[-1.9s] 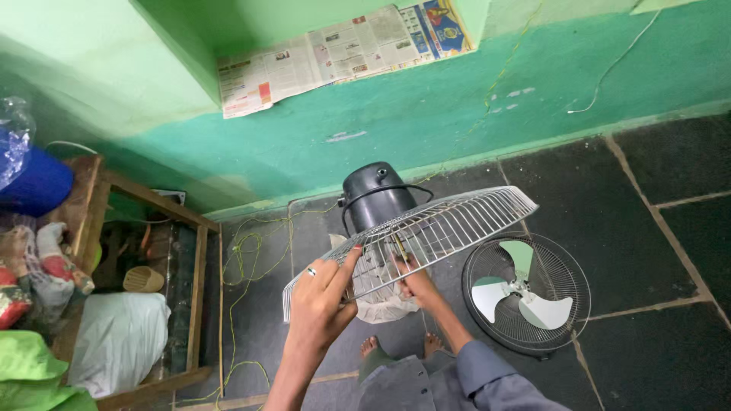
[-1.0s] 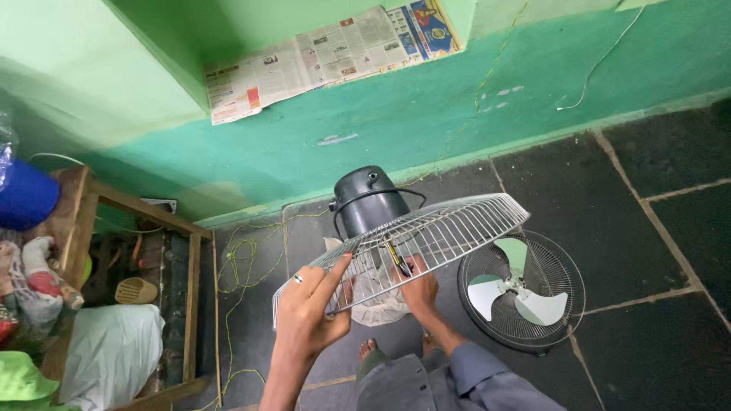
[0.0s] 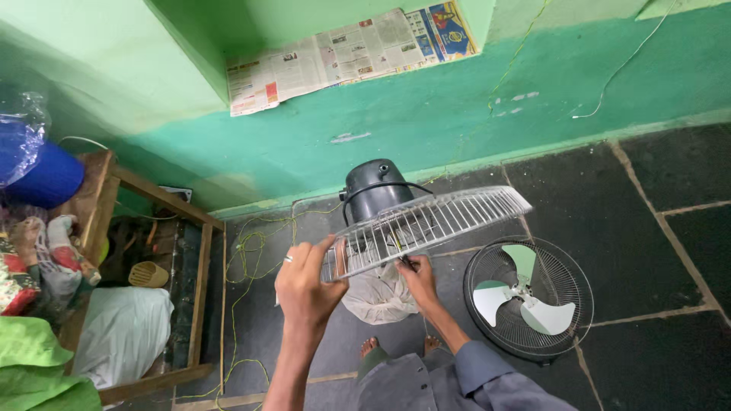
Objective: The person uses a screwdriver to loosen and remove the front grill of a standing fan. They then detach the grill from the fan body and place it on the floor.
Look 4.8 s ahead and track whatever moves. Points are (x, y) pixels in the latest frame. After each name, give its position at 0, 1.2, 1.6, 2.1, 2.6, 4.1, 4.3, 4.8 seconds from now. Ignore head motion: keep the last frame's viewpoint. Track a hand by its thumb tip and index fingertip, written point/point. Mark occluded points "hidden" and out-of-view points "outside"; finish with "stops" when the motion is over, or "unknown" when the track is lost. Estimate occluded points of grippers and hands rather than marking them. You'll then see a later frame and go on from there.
black and yellow screwdriver: (404, 257) (403, 269) (404, 265) (399, 252) (405, 264) (394, 272) (399, 275) (393, 276)
left hand: (340, 251)/(333, 239) (360, 271)/(338, 242) (343, 269)/(334, 253) (337, 246)/(327, 241) (332, 247)/(325, 239) stops
right hand: (398, 262)/(407, 258) (399, 266)/(397, 267) (401, 257)/(400, 262) (395, 262)/(397, 267) (403, 268)/(402, 263) (388, 254)/(384, 263) (386, 264)/(384, 265) (388, 272)/(384, 264)

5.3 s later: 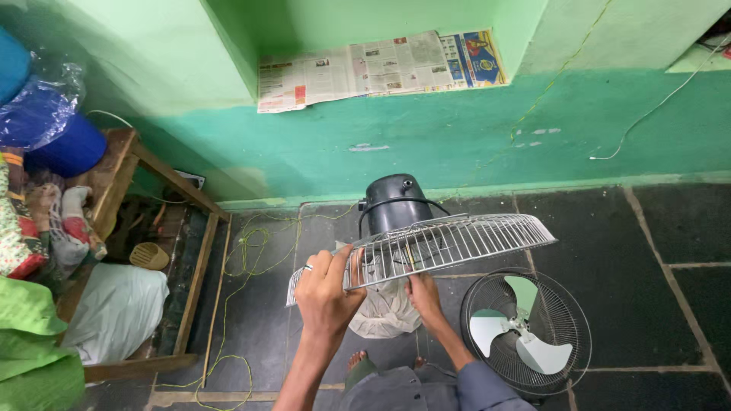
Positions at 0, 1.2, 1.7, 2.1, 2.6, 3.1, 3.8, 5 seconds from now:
black and yellow screwdriver: (412, 269) (413, 272) (412, 275) (411, 272) (408, 283) stops
right hand: (410, 270)/(408, 284) (416, 275)/(412, 281) (418, 281)/(411, 283) (413, 278)/(411, 281) (411, 279)/(396, 282) (408, 283)/(401, 286) (414, 281)/(398, 283) (405, 285)/(409, 282)

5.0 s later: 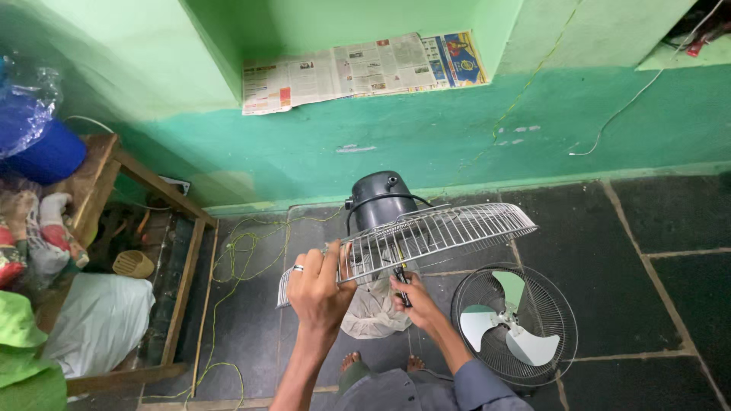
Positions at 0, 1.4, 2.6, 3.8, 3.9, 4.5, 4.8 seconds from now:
black and yellow screwdriver: (402, 280) (395, 272) (400, 263) (400, 264) (399, 263) (398, 276) (399, 277)
right hand: (395, 282)/(399, 279) (395, 247)/(392, 248) (395, 275)/(392, 273) (394, 275)/(393, 271) (395, 273)/(393, 270) (397, 274)/(391, 277) (398, 277)/(390, 278)

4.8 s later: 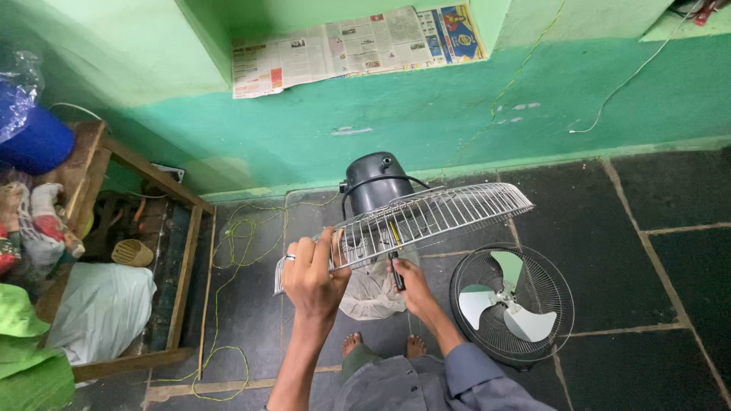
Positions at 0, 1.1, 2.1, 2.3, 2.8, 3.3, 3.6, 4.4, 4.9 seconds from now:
silver wire fan grill: (404, 226) (405, 229) (410, 230) (411, 230) (412, 233) (411, 235) (409, 240) (402, 258) (405, 261)
left hand: (336, 238)/(330, 229) (335, 236)/(329, 228) (333, 243)/(330, 227) (333, 246)/(331, 226) (335, 242)/(332, 228) (334, 247)/(331, 228) (334, 250)/(329, 232) (333, 259)/(329, 234) (335, 250)/(333, 237)

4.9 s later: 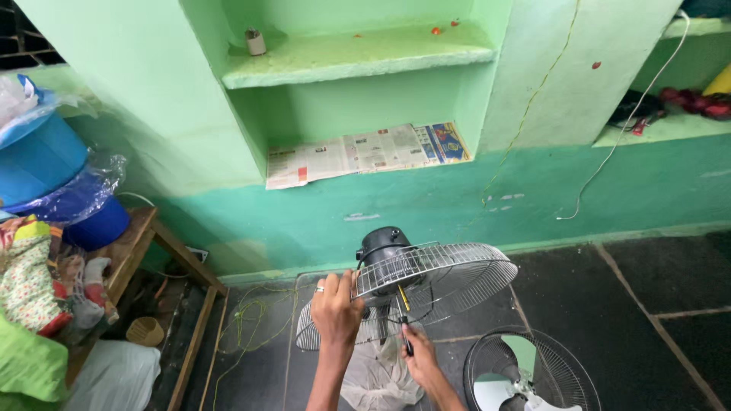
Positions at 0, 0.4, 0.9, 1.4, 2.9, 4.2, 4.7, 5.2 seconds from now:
silver wire fan grill: (407, 290) (409, 285) (409, 286) (408, 282) (406, 281) (402, 273) stops
right hand: (403, 322)/(403, 321) (413, 317)/(397, 323) (411, 316)/(401, 324) (401, 315)/(400, 315) (398, 309)/(401, 308) (405, 291)/(405, 296) (392, 301)/(394, 302) (398, 322)/(394, 322)

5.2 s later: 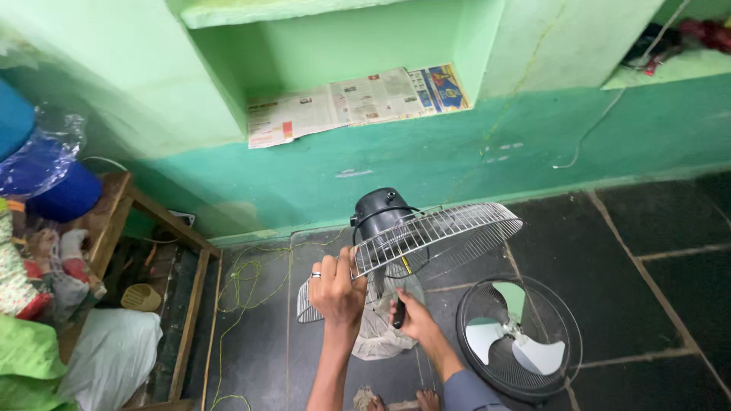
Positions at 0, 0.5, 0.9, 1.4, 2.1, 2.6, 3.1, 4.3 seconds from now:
black and yellow screwdriver: (402, 299) (416, 292) (414, 279) (414, 275) (417, 271) (416, 273) (416, 274) (411, 283)
silver wire fan grill: (411, 253) (411, 259) (427, 260) (428, 260) (429, 264) stops
left hand: (351, 260)/(345, 246) (349, 254)/(348, 245) (360, 262)/(359, 251) (364, 271)/(360, 251) (364, 269)/(362, 253) (365, 266)/(361, 251) (364, 268)/(360, 252) (361, 261)/(357, 256)
right hand: (400, 289)/(396, 289) (415, 290)/(414, 287) (407, 285)/(407, 278) (409, 282)/(409, 272) (410, 282)/(411, 272) (409, 285)/(410, 274) (410, 284)/(411, 274) (405, 275)/(400, 290)

